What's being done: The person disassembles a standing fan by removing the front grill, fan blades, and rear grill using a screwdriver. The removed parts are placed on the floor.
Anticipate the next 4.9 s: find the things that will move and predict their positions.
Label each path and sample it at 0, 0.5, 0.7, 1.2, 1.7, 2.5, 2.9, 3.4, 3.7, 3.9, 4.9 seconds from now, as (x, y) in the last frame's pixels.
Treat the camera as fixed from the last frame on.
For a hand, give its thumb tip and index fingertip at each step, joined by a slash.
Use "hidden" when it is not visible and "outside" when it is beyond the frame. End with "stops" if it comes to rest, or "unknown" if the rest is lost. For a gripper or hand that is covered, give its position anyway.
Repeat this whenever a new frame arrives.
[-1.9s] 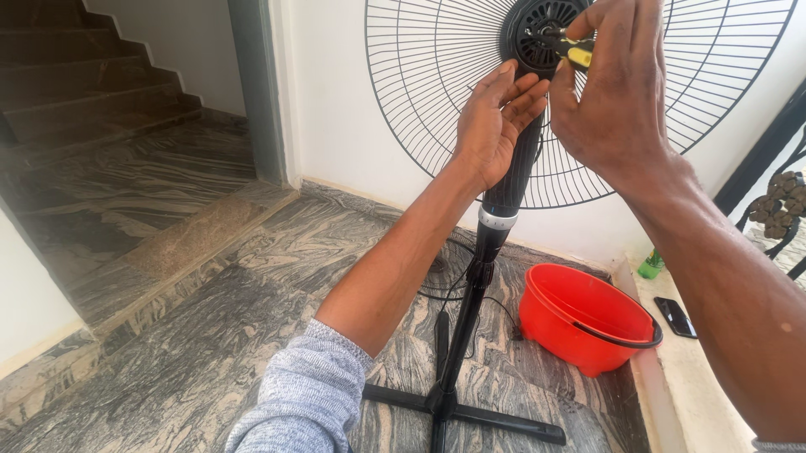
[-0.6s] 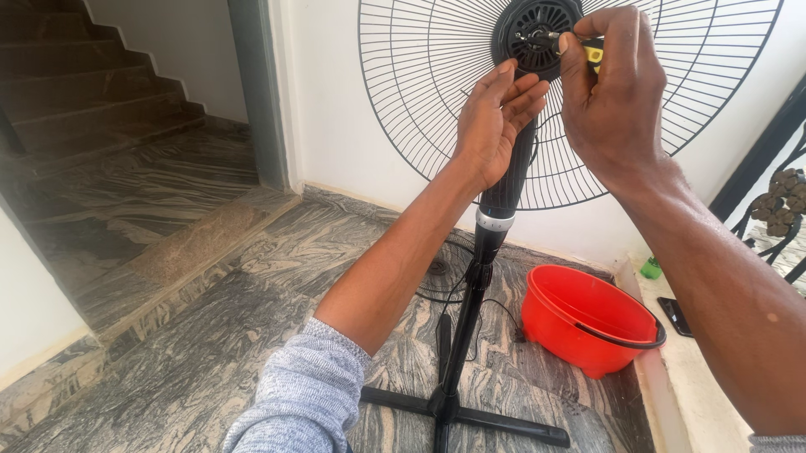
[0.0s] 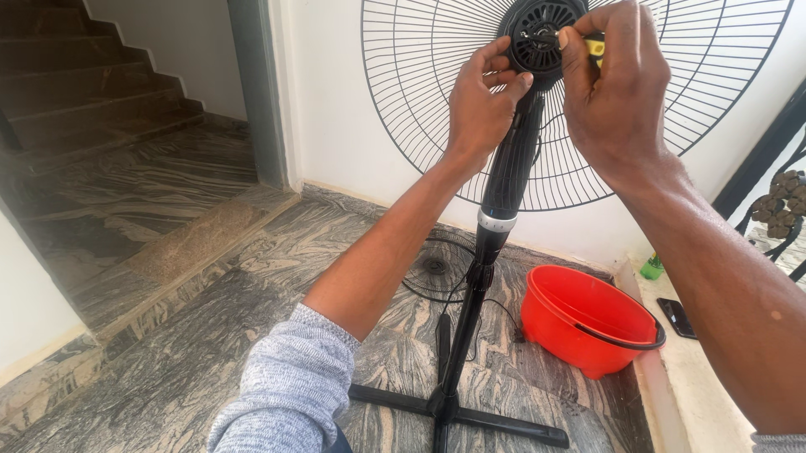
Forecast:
yellow and black screwdriver: (588, 45) (590, 54) (587, 56) (580, 48) (581, 50) (574, 56) (560, 60) (556, 91) (558, 105) (556, 102) (595, 47)
left hand: (528, 78)/(505, 41) (526, 76)/(506, 39) (527, 79)/(506, 42) (528, 82)/(507, 42) (529, 86)/(509, 44) (532, 89)/(514, 49) (520, 69)/(524, 71) (546, 67)/(553, 93) (547, 76)/(566, 83) (543, 67)/(566, 76) (419, 118)/(413, 89)
right hand: (572, 40)/(586, 34) (564, 31)/(579, 32) (555, 44)/(566, 42) (566, 45)/(576, 33) (570, 50)/(579, 43) (550, 48)/(562, 39) (557, 71)/(568, 43) (544, 100)/(574, 72) (548, 120)/(562, 84) (542, 124)/(552, 89) (545, 61)/(594, 4)

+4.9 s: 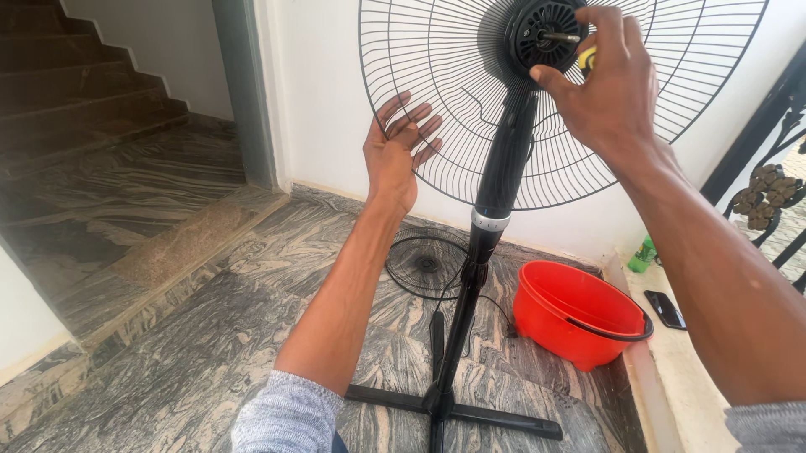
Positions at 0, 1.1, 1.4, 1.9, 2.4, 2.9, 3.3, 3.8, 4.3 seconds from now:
yellow and black screwdriver: (587, 58) (580, 49) (588, 45) (585, 50) (608, 54) (630, 207) outside outside outside
black wire rear fan grill: (549, 37) (551, 37) (556, 36) (550, 40) (562, 52) (570, 186) (450, 436) outside outside
left hand: (413, 125)/(407, 97) (459, 125)/(435, 81) (524, 111)/(511, 4) (531, 101)/outside (526, 90)/(525, 13) (466, 214)/(442, 164) (419, 411)/(436, 410) outside outside
right hand: (538, 71)/(586, 16) (527, 83)/outside (529, 81)/outside (527, 91)/(586, 4) (539, 103)/outside (551, 229)/(627, 153) outside/(485, 401) outside outside

